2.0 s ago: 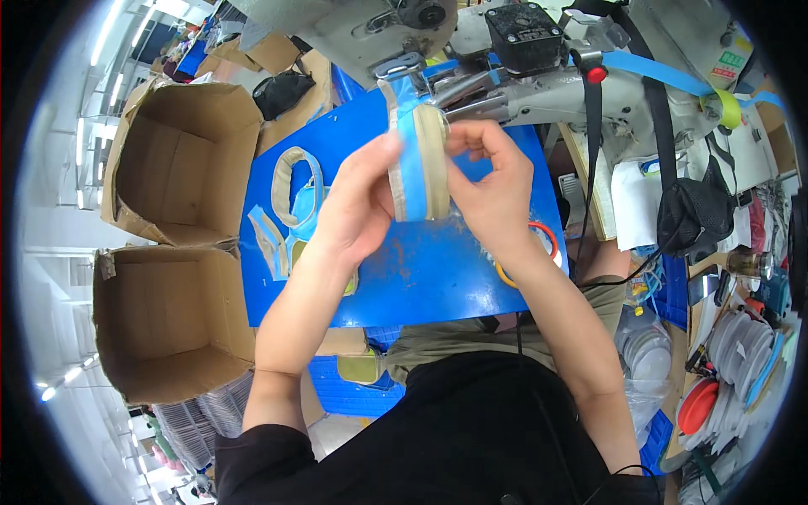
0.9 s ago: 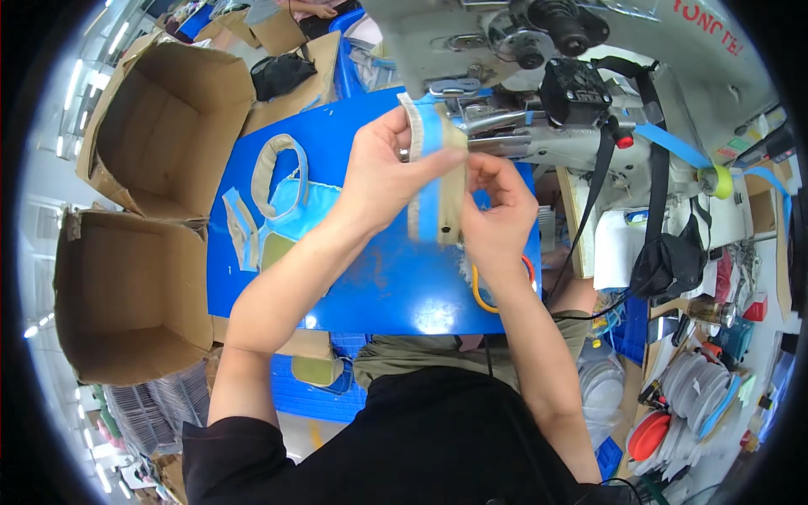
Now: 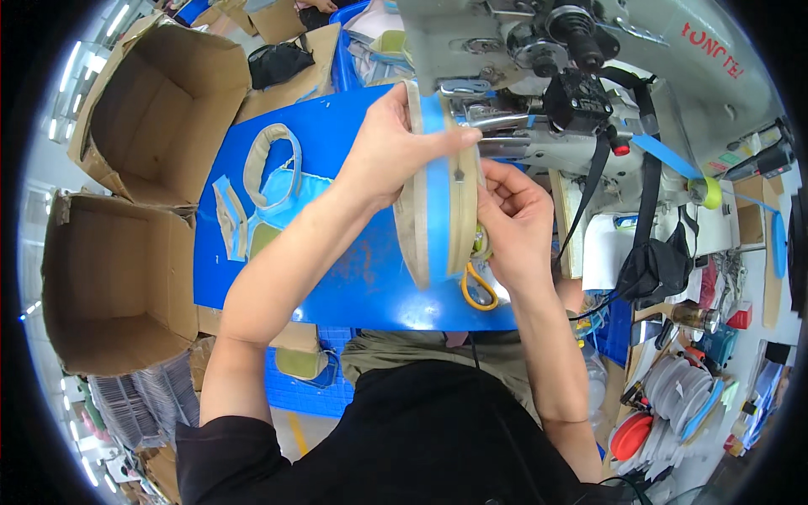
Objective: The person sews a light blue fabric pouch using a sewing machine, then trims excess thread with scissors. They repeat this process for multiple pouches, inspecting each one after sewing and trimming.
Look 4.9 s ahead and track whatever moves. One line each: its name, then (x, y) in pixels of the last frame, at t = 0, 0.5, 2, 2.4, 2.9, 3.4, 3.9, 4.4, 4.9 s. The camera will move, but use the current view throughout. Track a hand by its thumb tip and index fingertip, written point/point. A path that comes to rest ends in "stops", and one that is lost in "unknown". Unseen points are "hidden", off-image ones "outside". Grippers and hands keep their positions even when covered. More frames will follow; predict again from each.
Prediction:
light blue and beige pouch with green mesh front: (439, 187) (435, 192) (437, 166) (432, 151) (428, 145) (432, 148) (433, 154) (433, 154) (432, 162)
left hand: (472, 136)/(451, 105) (449, 168)/(452, 160) (449, 168)/(452, 166) (447, 133)/(451, 137) (445, 147)/(445, 138) (450, 150)/(450, 132) (443, 135)/(441, 114) (443, 147)/(441, 123) (440, 124)/(436, 106)
right hand: (469, 184)/(466, 165) (464, 227)/(463, 201) (460, 203)/(466, 189) (456, 174)/(462, 159) (444, 181)/(466, 161) (449, 174)/(460, 164) (452, 176)/(461, 152) (452, 179)/(459, 154) (454, 175)/(454, 154)

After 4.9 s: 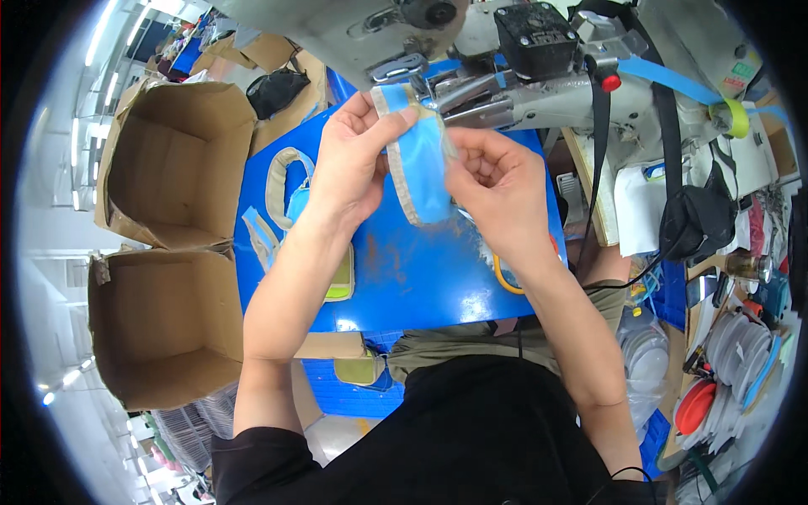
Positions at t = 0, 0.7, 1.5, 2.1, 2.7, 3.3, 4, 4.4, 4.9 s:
left hand: (411, 113)/(405, 96) (413, 123)/(410, 102) (384, 134)/(412, 130) (431, 134)/(442, 141) (406, 139)/(418, 135) (417, 124)/(420, 119) (419, 146)/(418, 126) (435, 146)/(427, 122) (421, 126)/(412, 99)
right hand: (439, 162)/(436, 140) (443, 170)/(437, 148) (443, 177)/(440, 155) (446, 172)/(446, 155) (445, 171)/(451, 149) (444, 158)/(450, 142) (447, 158)/(446, 141) (453, 163)/(449, 145) (430, 175)/(443, 150)

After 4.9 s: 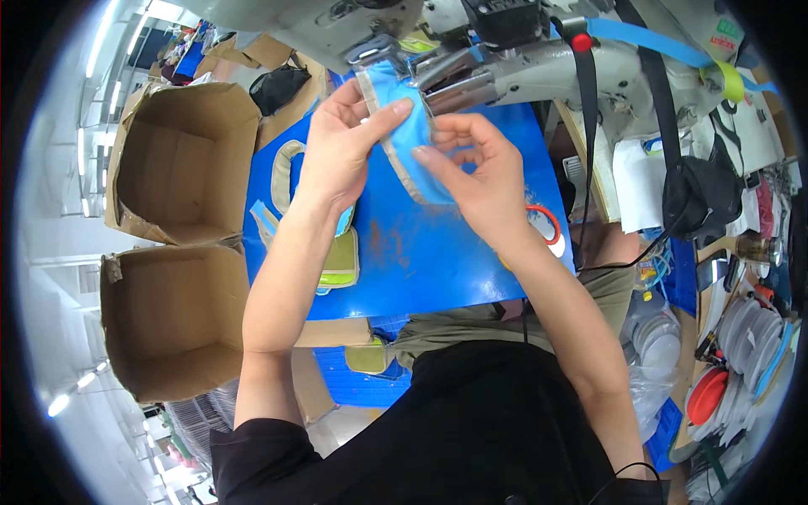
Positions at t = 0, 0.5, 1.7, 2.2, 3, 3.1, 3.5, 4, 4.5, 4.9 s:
light blue and beige pouch with green mesh front: (404, 133) (411, 132) (428, 152) (431, 153) (420, 170) (418, 166) (415, 160) (403, 135) (398, 117) (410, 109)
left hand: (407, 106)/(398, 82) (394, 96)/(396, 80) (398, 102)/(392, 81) (385, 89)/(397, 79) (382, 79)/(397, 78) (376, 67)/(396, 67) (383, 67)/(396, 64) (376, 42)/(386, 41) (338, 97)/(373, 110) (395, 95)/(415, 99)
right hand: (420, 154)/(433, 129) (423, 146)/(430, 129) (540, 79)/(540, 82) (585, 55)/(572, 77) (426, 132)/(423, 122) (427, 126)/(422, 118) stops

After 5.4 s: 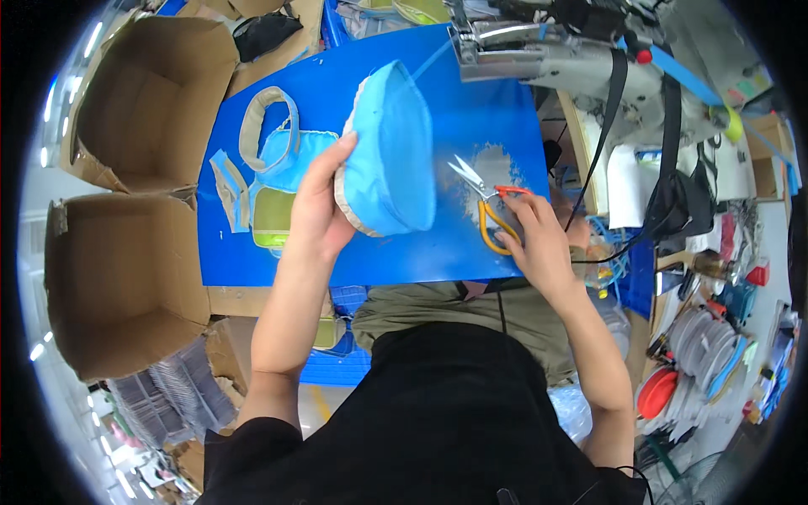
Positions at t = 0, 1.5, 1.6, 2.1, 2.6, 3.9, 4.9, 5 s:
light blue and beige pouch with green mesh front: (386, 151) (397, 237) (399, 235) (462, 269) (469, 346) (500, 302) (493, 312) (493, 310)
left hand: (349, 138)/(376, 130) (414, 187)/(417, 163) (426, 181)/(434, 166) (425, 214)/(433, 205) (423, 311)/(448, 317) (476, 258)/(481, 255) (472, 349)/(488, 315) (465, 345)/(488, 312)
right hand: (506, 237)/(512, 201) (506, 219)/(524, 195) (499, 215)/(513, 189) (482, 229)/(492, 245) (509, 297)/(507, 303) (559, 266)/(540, 292) (551, 287)/(574, 306) (558, 288)/(570, 304)

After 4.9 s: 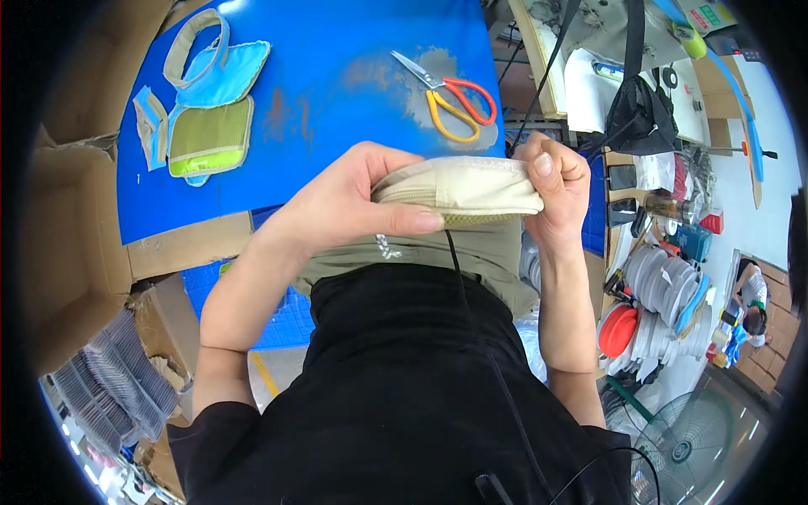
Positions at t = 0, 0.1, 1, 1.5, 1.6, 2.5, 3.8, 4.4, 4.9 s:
light blue and beige pouch with green mesh front: (457, 192) (457, 187) (449, 177) (445, 163) (442, 165) (442, 181) hidden hidden hidden
blue and beige zippered fabric loop: (197, 50) (197, 50) (197, 50) (197, 50) (197, 50) (197, 50) (186, 48) (296, 46) (354, 75)
left hand: (438, 232)/(450, 197) (430, 219)/(452, 187) (467, 120)/(477, 139) (365, 144)/(364, 129) (355, 145)/(357, 131) (361, 147)/(402, 143) (187, 65)/(180, 63) (251, 71)/(268, 21) (261, 6)/outside
right hand: (527, 158)/(551, 192) (536, 161)/(546, 192) (462, 110)/(477, 144) (516, 100)/(477, 112) (518, 102)/(482, 112) (520, 121)/(484, 125) (460, 175)/(462, 154) (298, 174)/(323, 85) (358, 188)/(374, 165)

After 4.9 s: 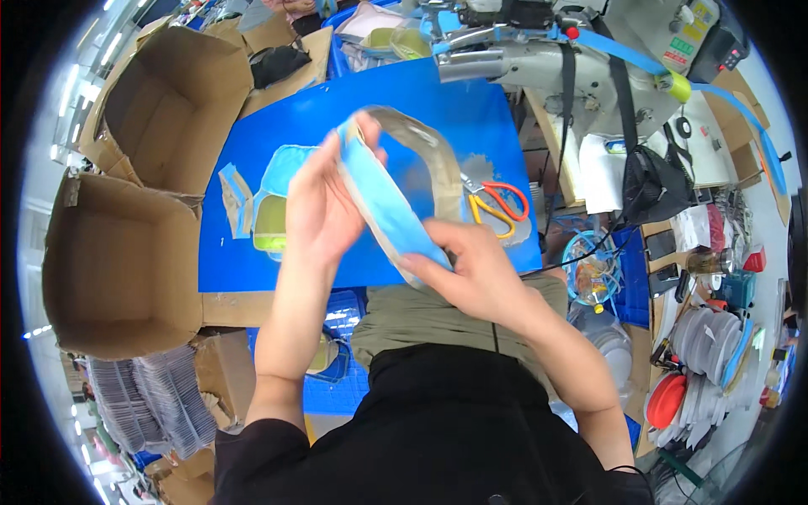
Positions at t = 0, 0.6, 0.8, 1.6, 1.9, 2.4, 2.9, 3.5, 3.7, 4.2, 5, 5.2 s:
blue and beige zippered fabric loop: (401, 196) (379, 208) (400, 226) (417, 239) (403, 235) (427, 246) (417, 269) (420, 278) (396, 290) (407, 268) stops
green mesh panel with light blue backing: (288, 170) (288, 170) (288, 170) (288, 170) (288, 170) (288, 170) (305, 163) (315, 137) (349, 179) (397, 186) (428, 227) (424, 229)
left hand: (332, 140)/(358, 117) (273, 132)/(298, 114) (339, 177)/(394, 172) (352, 185)/(369, 163) (343, 186)/(357, 164) (388, 223)/(404, 226) (280, 184)/(282, 175) (278, 144)/(286, 138) (324, 182)/(328, 173) (385, 209)/(407, 215) (386, 214)/(376, 207) (382, 221)/(374, 219)
right hand: (406, 278)/(418, 262) (469, 302)/(480, 295) (444, 277)/(453, 273) (445, 264)/(447, 257) (442, 258)/(442, 249) (462, 266)/(465, 261) (445, 297)/(441, 291) (448, 308)/(441, 301) (433, 308)/(421, 300) (445, 245)/(438, 232) (454, 269)/(464, 258) (453, 266)/(460, 255)

